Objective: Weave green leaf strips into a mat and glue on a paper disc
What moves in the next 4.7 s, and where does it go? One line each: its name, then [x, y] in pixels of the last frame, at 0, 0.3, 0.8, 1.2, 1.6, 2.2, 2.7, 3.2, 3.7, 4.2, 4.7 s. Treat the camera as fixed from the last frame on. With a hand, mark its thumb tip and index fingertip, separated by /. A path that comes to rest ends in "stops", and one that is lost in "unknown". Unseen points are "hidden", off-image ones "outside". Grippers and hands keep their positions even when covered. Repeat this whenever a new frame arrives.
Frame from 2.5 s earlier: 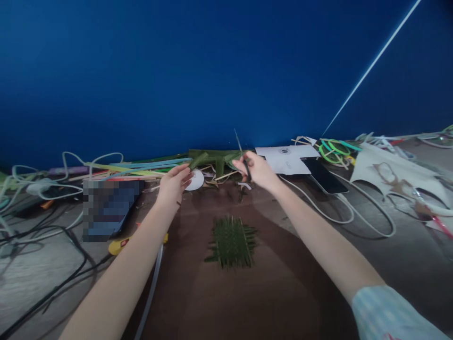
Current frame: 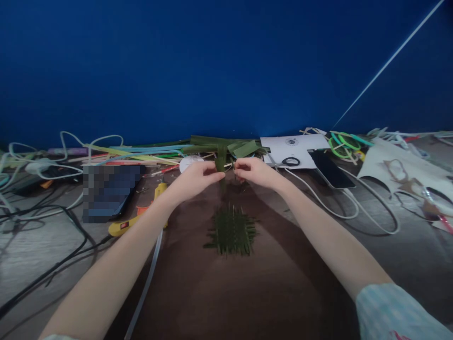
narrow green leaf piece: [221, 172] [215, 170] [219, 175] [218, 174] [218, 175] [216, 172] [212, 169] [212, 168] [213, 170] [219, 176] [224, 178]
left hand: [225, 175]/[222, 180] [219, 173]/[211, 183] [220, 179]/[216, 187] [220, 179]/[214, 187] [219, 179]/[214, 188] [218, 176]/[213, 186] [215, 173]/[208, 182] [214, 173]/[207, 182] [216, 175]/[210, 184] [220, 181]/[215, 189] [225, 183]/[220, 191]
right hand: [236, 174]/[239, 176] [243, 178]/[245, 179] [231, 174]/[231, 179] [242, 179]/[244, 179] [245, 178]/[246, 180] [247, 164]/[247, 163] [232, 188]/[232, 186] [251, 169]/[252, 169] [248, 172]/[251, 173] [247, 170]/[247, 172] [230, 183]/[231, 185]

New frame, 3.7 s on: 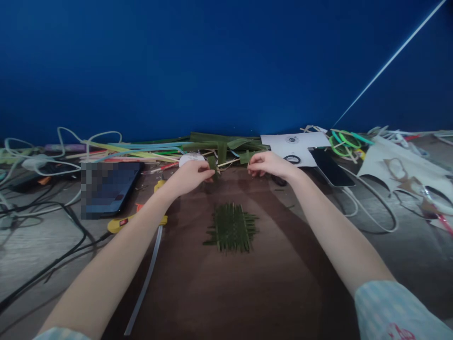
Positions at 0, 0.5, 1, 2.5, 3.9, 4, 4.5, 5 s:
narrow green leaf piece: [213, 167] [218, 173] [224, 175] [225, 176] stops
left hand: [215, 172]/[209, 181] [220, 178]/[215, 187] [224, 180]/[220, 188] [225, 182]/[223, 190] [228, 184]/[225, 192] stops
right hand: [248, 169]/[251, 171] [247, 167]/[246, 169] [230, 180]/[230, 182] [236, 179]/[236, 183] [233, 174]/[236, 176] [229, 178]/[232, 179] [233, 182]/[238, 182] [231, 179]/[233, 181]

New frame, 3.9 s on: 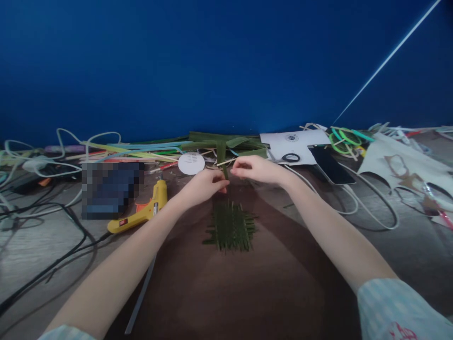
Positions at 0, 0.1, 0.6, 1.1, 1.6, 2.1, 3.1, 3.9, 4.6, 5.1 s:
wide green leaf piece: [253, 153] [253, 153] [253, 153] [253, 153] [253, 153] [248, 157] [219, 172] [219, 167] [217, 172] [214, 167]
left hand: [227, 183]/[224, 192] [228, 183]/[226, 192] [228, 182]/[228, 187] [229, 182]/[227, 191] [225, 182]/[227, 185] [223, 183]/[227, 186] [221, 169]/[222, 166] [225, 168]/[226, 162] [222, 170]/[220, 168] [218, 166]/[217, 165]
right hand: [232, 173]/[235, 175] [227, 177]/[231, 178] [232, 181]/[237, 181] [230, 178]/[232, 180] [244, 182]/[240, 180] [253, 161]/[246, 156] [226, 171]/[230, 172] [237, 167]/[238, 169] [251, 174]/[247, 176] [245, 171]/[239, 166]

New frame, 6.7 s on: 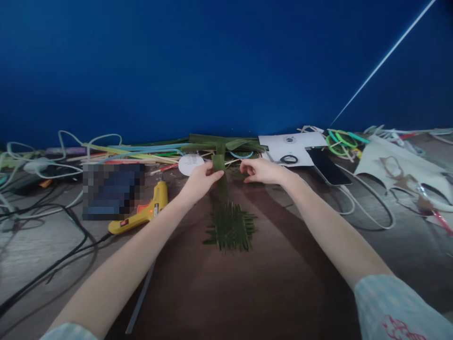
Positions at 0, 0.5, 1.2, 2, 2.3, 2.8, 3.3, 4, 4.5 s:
left hand: [224, 173]/[225, 171] [227, 177]/[229, 173] [231, 175]/[232, 174] [227, 177]/[229, 175] [229, 180]/[229, 177] [229, 180]/[234, 175] [226, 177]/[225, 179] [229, 182]/[229, 180] [229, 179]/[228, 183]
right hand: [245, 182]/[244, 174] [229, 177]/[233, 182] [242, 169]/[243, 172] [236, 173]/[237, 177] [231, 181]/[234, 184] [235, 177]/[238, 179] [248, 178]/[250, 178] [232, 179]/[235, 183] [236, 177]/[238, 179]

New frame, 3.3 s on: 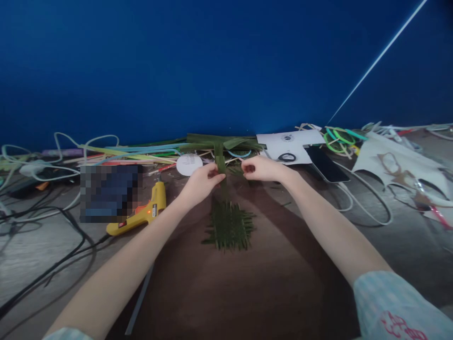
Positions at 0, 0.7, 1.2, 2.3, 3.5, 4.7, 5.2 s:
wide green leaf piece: [222, 176] [224, 177] [227, 174] [224, 179] [216, 168] hidden [222, 203]
left hand: [224, 177]/[223, 178] [227, 181]/[227, 179] [227, 179]/[226, 183] [225, 178]/[222, 181] [218, 167]/[215, 172] [216, 172]/[222, 171] [203, 163]/[209, 162]
right hand: [246, 177]/[248, 176] [229, 178]/[233, 182] [234, 176]/[236, 178] [232, 173]/[236, 175] [255, 152]/[259, 157] [246, 172]/[248, 179] [217, 189]/[224, 194]

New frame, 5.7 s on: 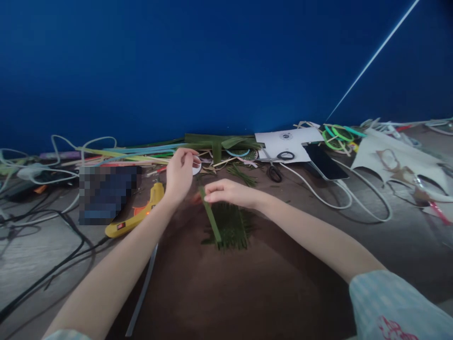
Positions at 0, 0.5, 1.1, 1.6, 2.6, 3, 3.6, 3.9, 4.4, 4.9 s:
wide green leaf piece: [218, 190] [217, 179] [218, 179] [223, 173] [225, 176] hidden hidden hidden hidden hidden
folded green leaf piece: [231, 142] [231, 142] [231, 142] [231, 142] [231, 142] [231, 142] [231, 142] [231, 142] [231, 142] [214, 152]
left hand: [189, 155]/[197, 156] [216, 168]/[215, 177] [218, 172]/[215, 176] [220, 171]/[217, 174] [220, 178]/[219, 179] [213, 177]/[216, 177] [212, 175]/[216, 177] [211, 175]/[216, 177] [211, 175]/[216, 177] [207, 156]/[212, 162]

